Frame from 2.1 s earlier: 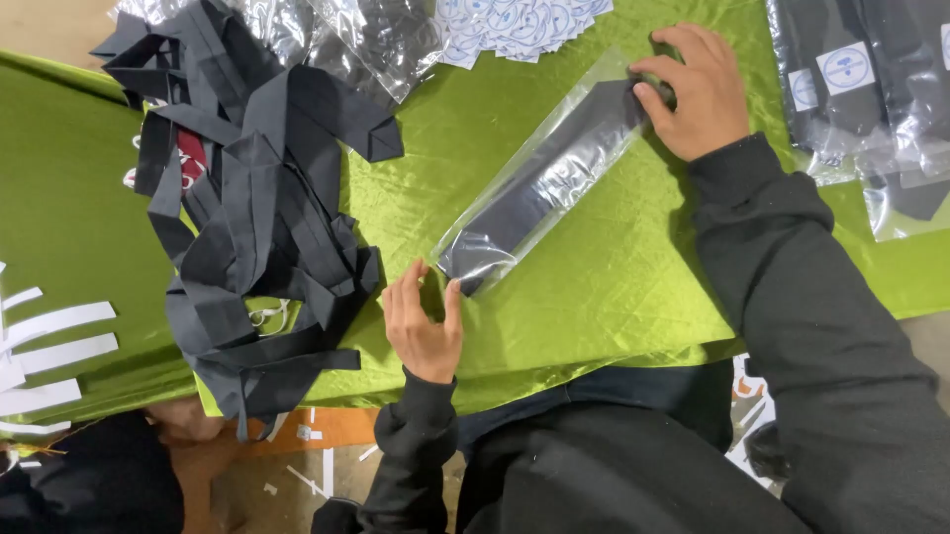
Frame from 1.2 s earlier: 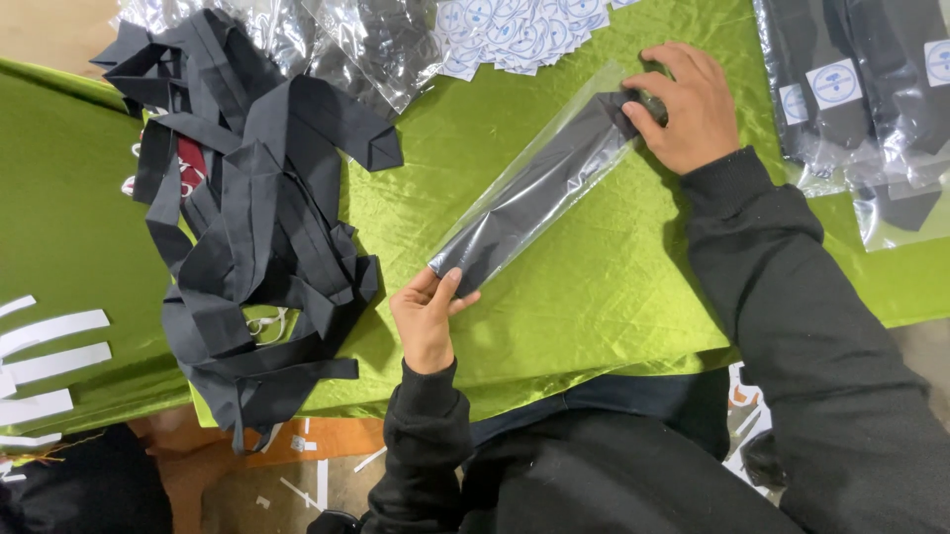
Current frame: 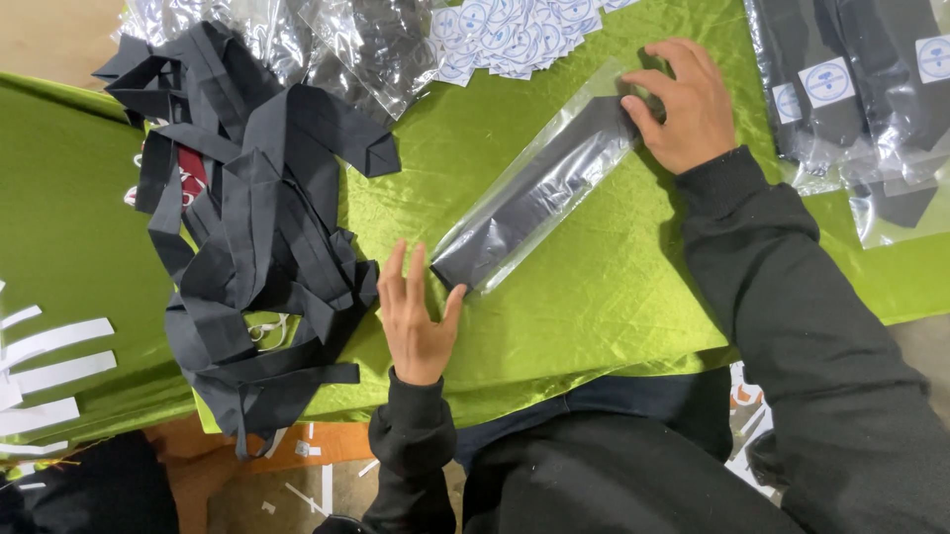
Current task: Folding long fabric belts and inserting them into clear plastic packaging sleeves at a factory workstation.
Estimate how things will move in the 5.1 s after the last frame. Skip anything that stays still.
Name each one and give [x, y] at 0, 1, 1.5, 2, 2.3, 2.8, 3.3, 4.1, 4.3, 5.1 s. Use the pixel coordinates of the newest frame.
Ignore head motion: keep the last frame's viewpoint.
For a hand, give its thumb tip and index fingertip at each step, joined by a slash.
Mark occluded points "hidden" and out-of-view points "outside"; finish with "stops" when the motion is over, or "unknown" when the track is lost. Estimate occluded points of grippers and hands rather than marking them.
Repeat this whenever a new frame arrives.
dark tie in clear plastic sleeve: [534, 190] [551, 179] outside [891, 59] [919, 46] [898, 44] [794, 48] [781, 58] [802, 73] [779, 53]
stack of packaged dark ties: [858, 89] [858, 89] [858, 89] [860, 79] [855, 72] [804, 65] [868, 52] [912, 40] [912, 40] [895, 28]
left hand: [459, 282]/[421, 247] [406, 282]/[394, 260] [423, 280]/[425, 265] [430, 276]/[433, 265] [431, 276]/[434, 265] [431, 275]/[433, 264] [433, 274]/[434, 264] [434, 275]/[436, 265] [436, 276]/[438, 267] [776, 138]/[788, 72]
right hand: [627, 98]/[631, 79] [632, 124]/[621, 109] [928, 14]/outside [757, 89]/[821, 28] [805, 67]/[841, 16] [904, 16]/[912, 28] [827, 59]/[867, 12] [838, 82]/[832, 62] [894, 86]/[905, 71] [895, 206]/[942, 179]

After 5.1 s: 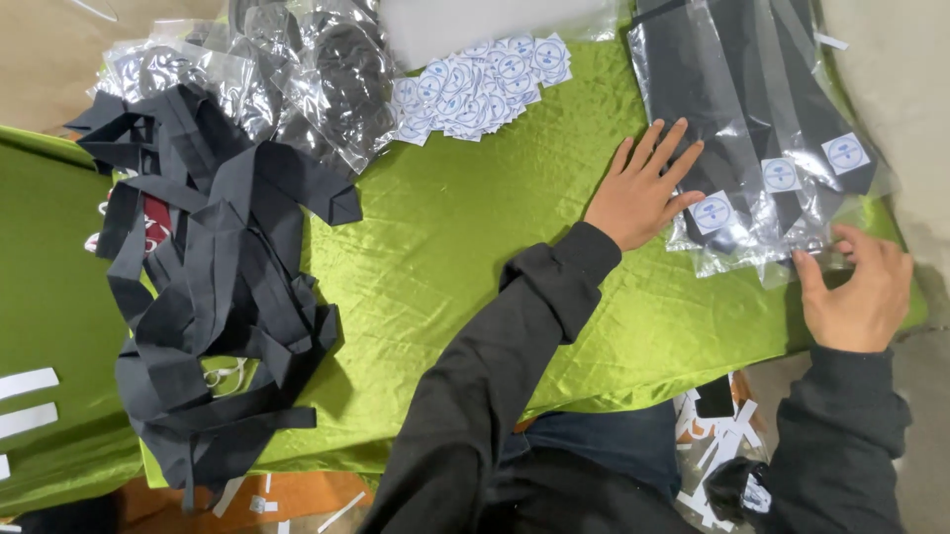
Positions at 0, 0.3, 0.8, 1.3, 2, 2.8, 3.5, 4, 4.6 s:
dark tie in clear plastic sleeve: [693, 126] [689, 129] [703, 124] [700, 123] [684, 175] [664, 163] [661, 157] [663, 140] [658, 131]
stack of packaged dark ties: [779, 111] [776, 110] [790, 111] [781, 98] [776, 107] [767, 111] [766, 118] [755, 111] [742, 111]
left hand: [698, 195]/[702, 142] [703, 201]/[691, 140] [699, 204]/[690, 138] [672, 15]/outside [731, 34]/outside [634, 140]/[619, 115] [664, 192]/[649, 145] [688, 195]/[671, 139] [645, 118]/[633, 90]
right hand: [802, 254]/[835, 232] [840, 234]/[852, 216] [826, 216]/[843, 201] [857, 225]/[896, 207] [846, 215]/[883, 202] [820, 197]/[845, 177] [800, 202]/[835, 169] [809, 195]/[811, 153] [886, 197]/[900, 188]

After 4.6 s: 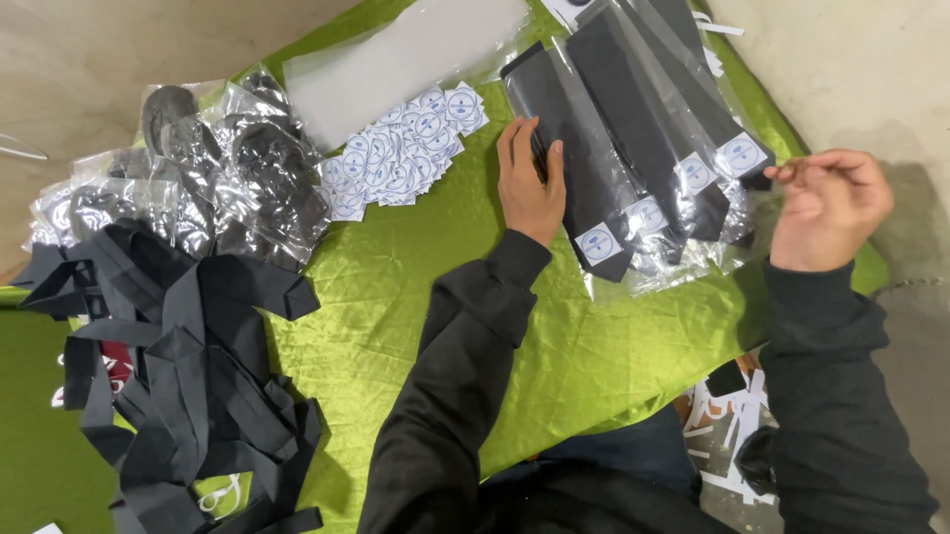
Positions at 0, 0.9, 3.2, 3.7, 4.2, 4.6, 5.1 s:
dark tie in clear plastic sleeve: [568, 160] [530, 210] stops
left hand: [555, 147]/[538, 122] [456, 291]/[432, 269] [437, 263]/[444, 259] [437, 261]/[445, 259] [445, 265]/[451, 258] [428, 271]/[433, 266] [228, 343]/[175, 338]
right hand: [802, 174]/[810, 164] [469, 249]/[451, 252] unknown

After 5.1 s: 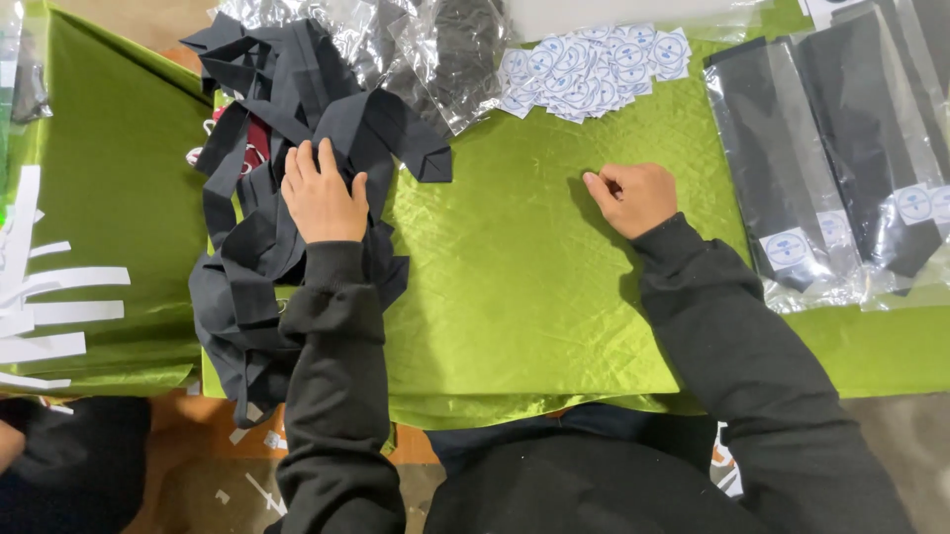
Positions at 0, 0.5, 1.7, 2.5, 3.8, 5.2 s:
long dark fabric tie: [344, 122] [373, 130] [490, 191] [488, 195] [512, 196] [492, 183]
left hand: [359, 177]/[322, 147] [389, 140]/[397, 129] [530, 133]/[558, 110] [573, 155]/[562, 127] [575, 167]/[595, 171] [533, 164]/[564, 181]
right hand: [589, 178]/[610, 199] [588, 179]/[601, 162] [608, 178]/[611, 130] [622, 154]/[611, 172] [615, 160]/[621, 164] [830, 133]/[865, 99]

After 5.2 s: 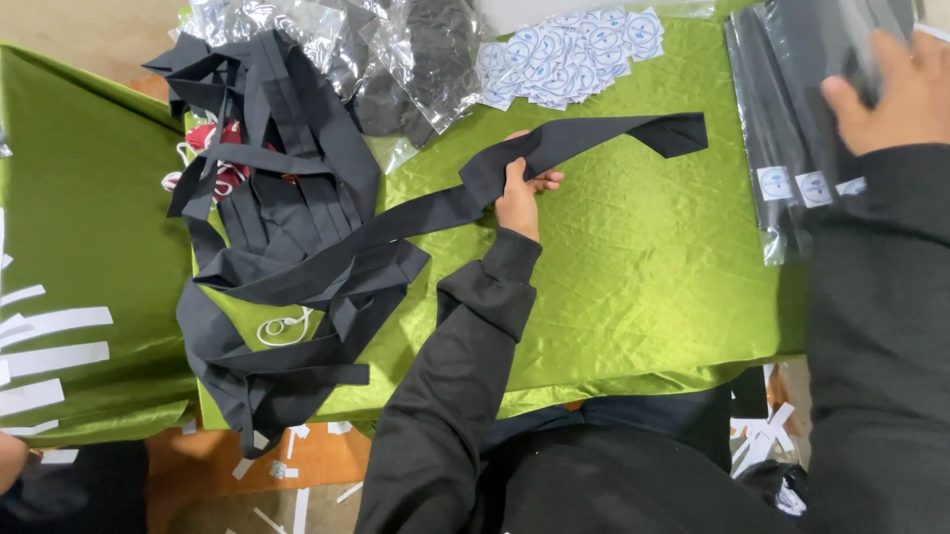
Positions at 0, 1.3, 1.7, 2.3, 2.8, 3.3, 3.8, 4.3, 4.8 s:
stack of packaged dark ties: [846, 96] [830, 114] stops
long dark fabric tie: [482, 181] [479, 174] [493, 179] [494, 182] [501, 180] [500, 172] [506, 170] [540, 156] [567, 151]
left hand: [521, 158]/[554, 171] [537, 145]/[522, 116] [539, 148]/[534, 129] [546, 148]/[539, 124] [547, 150]/[547, 127] [539, 143]/[546, 128] [541, 146]/[548, 132] [538, 148]/[545, 132] [549, 154]/[553, 143]
right hand: [809, 96]/[838, 60] [578, 124]/[567, 103] [568, 142]/[569, 134] [585, 114]/[580, 115] [584, 131]/[576, 131] [613, 112]/[597, 100] [561, 143]/[553, 142] [601, 106]/[582, 134] [541, 135]/[542, 135]

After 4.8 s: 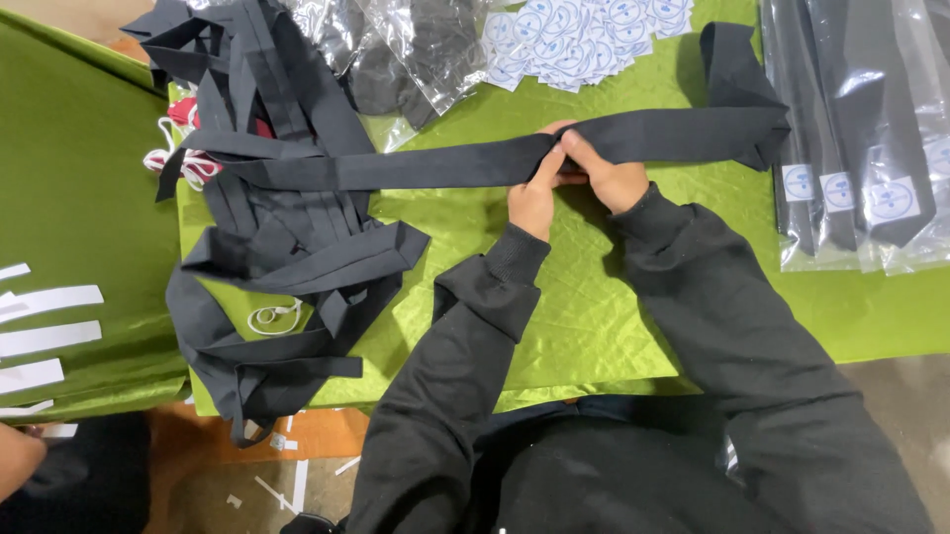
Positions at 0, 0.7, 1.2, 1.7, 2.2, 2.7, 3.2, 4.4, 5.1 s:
long dark fabric tie: [579, 142] [595, 139] [603, 133] [616, 131] [622, 146] [633, 130] [637, 134] [648, 121] [665, 127]
left hand: [559, 146]/[564, 132] [545, 137]/[553, 114] [552, 139]/[549, 119] [542, 136]/[549, 119] [547, 139]/[548, 120] [541, 144]/[540, 121] [547, 145]/[551, 135] [523, 144]/[539, 138] [534, 141]/[553, 137]
right hand: [552, 125]/[553, 123] [576, 115]/[571, 140] [571, 134]/[570, 126] [603, 114]/[599, 151] [561, 121]/[554, 137] [597, 116]/[575, 141] [567, 143]/[551, 139] [604, 115]/[579, 143] [596, 116]/[573, 137]

